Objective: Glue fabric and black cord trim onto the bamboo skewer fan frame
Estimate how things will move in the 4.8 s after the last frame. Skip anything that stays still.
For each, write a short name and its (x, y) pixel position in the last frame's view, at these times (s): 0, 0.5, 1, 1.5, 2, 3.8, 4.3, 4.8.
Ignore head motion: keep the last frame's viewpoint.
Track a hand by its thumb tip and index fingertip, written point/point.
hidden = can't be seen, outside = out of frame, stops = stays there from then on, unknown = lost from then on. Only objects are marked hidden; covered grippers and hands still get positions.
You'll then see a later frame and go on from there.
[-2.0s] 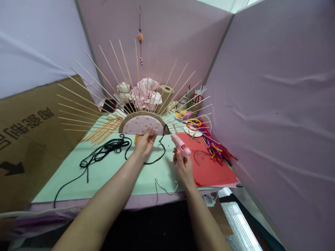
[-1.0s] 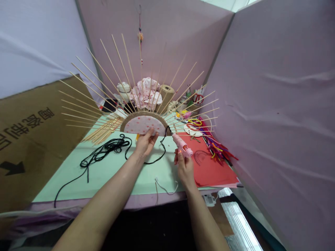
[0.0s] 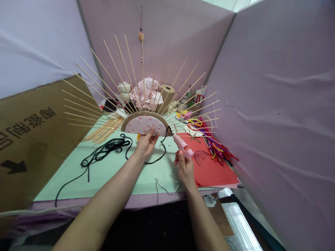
bamboo skewer fan frame with pink fabric: (146, 122) (145, 122) (145, 122) (147, 122) (151, 125) stops
pink hot glue gun: (183, 146) (183, 147) (182, 148) (191, 155) (187, 149) (189, 149) (184, 154) (183, 155)
left hand: (155, 128)/(149, 128) (155, 127)/(149, 128) (156, 128)/(149, 128) (155, 128)/(150, 129) (161, 132)/(157, 132) (162, 133)/(157, 132) (156, 130)/(153, 128) (158, 131)/(154, 129)
right hand: (180, 152)/(176, 155) (180, 153)/(176, 155) (179, 154)/(176, 156) (181, 158)/(185, 147) (176, 152)/(187, 139) (180, 153)/(188, 140) (176, 161)/(173, 154) (176, 162)/(173, 155)

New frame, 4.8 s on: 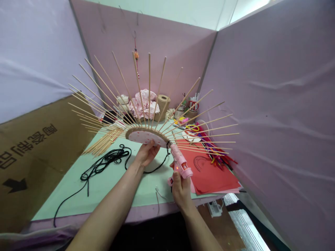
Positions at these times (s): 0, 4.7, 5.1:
bamboo skewer fan frame with pink fabric: (148, 135) (143, 132) (141, 131)
pink hot glue gun: (181, 162) hidden (177, 145)
left hand: (156, 140)/(152, 138) (151, 137)/(147, 135) (149, 136)/(145, 135)

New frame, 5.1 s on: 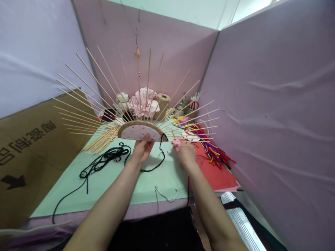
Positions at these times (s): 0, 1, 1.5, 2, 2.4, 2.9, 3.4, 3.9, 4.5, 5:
bamboo skewer fan frame with pink fabric: (141, 130) (143, 131) (151, 135) (151, 135) (151, 138) (153, 139) (153, 140) stops
pink hot glue gun: (176, 144) (174, 148) (171, 153) (171, 153) (171, 153) (171, 153) (171, 153) hidden hidden hidden
black cord: (163, 153) (165, 158) (144, 136) (141, 125) (143, 127) (145, 128) (146, 128) (146, 129) stops
left hand: (149, 134)/(145, 134) (152, 136)/(148, 135) (158, 139)/(154, 138) (157, 140)/(155, 141) (158, 142)/(156, 143) (160, 144)/(157, 145) (159, 145)/(156, 146) (160, 146)/(157, 146) stops
right hand: (176, 146)/(181, 143) (161, 145)/(161, 144) (139, 118)/(144, 119) (172, 129)/(171, 129) (173, 143)/(172, 140) (173, 140)/(173, 140) (183, 137)/(181, 128) (177, 143)/(174, 142) (182, 143)/(176, 137) (178, 143)/(173, 137)

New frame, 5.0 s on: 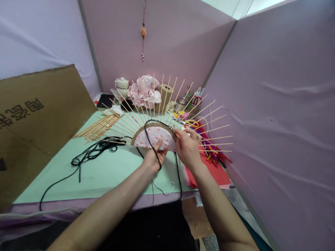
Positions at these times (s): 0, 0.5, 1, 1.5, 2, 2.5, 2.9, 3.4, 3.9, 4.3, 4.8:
right hand: (180, 138)/(175, 131) (177, 137)/(176, 130) (174, 133)/(171, 130) (182, 134)/(180, 124) (177, 130)/(179, 126) (175, 129)/(176, 131) (176, 130)/(175, 127) (183, 138)/(180, 134) (182, 139)/(181, 132) (179, 139)/(178, 133) (178, 139)/(177, 132)

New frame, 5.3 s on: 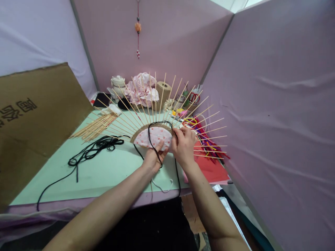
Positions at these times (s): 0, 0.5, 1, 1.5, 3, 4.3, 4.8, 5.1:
bamboo skewer fan frame with pink fabric: (153, 134) (153, 133) (154, 134) (155, 134) (156, 133) (144, 126) (135, 122) (133, 122)
pink hot glue gun: hidden hidden hidden hidden hidden (172, 142) (166, 137) (170, 138)
black cord: (153, 123) (152, 122) (152, 122) (154, 122) (157, 122) (165, 153) (155, 149) (154, 149)
left hand: (164, 141)/(161, 138) (163, 141)/(161, 139) (162, 140)/(159, 139) (164, 140)/(161, 138) (166, 141)/(163, 139) (156, 132)/(150, 131) (146, 127)/(140, 126) (145, 126)/(139, 125)
right hand: (175, 136)/(174, 128) (175, 138)/(174, 129) (180, 143)/(186, 129) (177, 144)/(183, 131) (179, 143)/(186, 132) (186, 156)/(184, 151) (166, 139)/(170, 136) (170, 139)/(172, 141)

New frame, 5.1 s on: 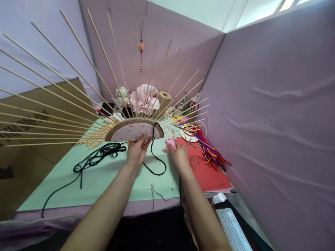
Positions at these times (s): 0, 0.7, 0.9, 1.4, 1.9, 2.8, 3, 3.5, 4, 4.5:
bamboo skewer fan frame with pink fabric: (135, 129) (146, 132) (149, 135) (148, 136) (148, 137) (149, 138) stops
pink hot glue gun: (171, 144) (194, 154) (193, 157) (194, 158) stops
black cord: (155, 155) (161, 160) stops
left hand: (146, 133)/(141, 132) (155, 139)/(151, 137) (160, 142)/(156, 139) (161, 143)/(158, 140) stops
right hand: (171, 145)/(173, 147) (191, 162)/(181, 159) (189, 166)/(179, 162) (191, 166)/(180, 165) (191, 166)/(181, 166) (192, 167)/(182, 167) (192, 167)/(182, 169) (192, 167)/(183, 176) stops

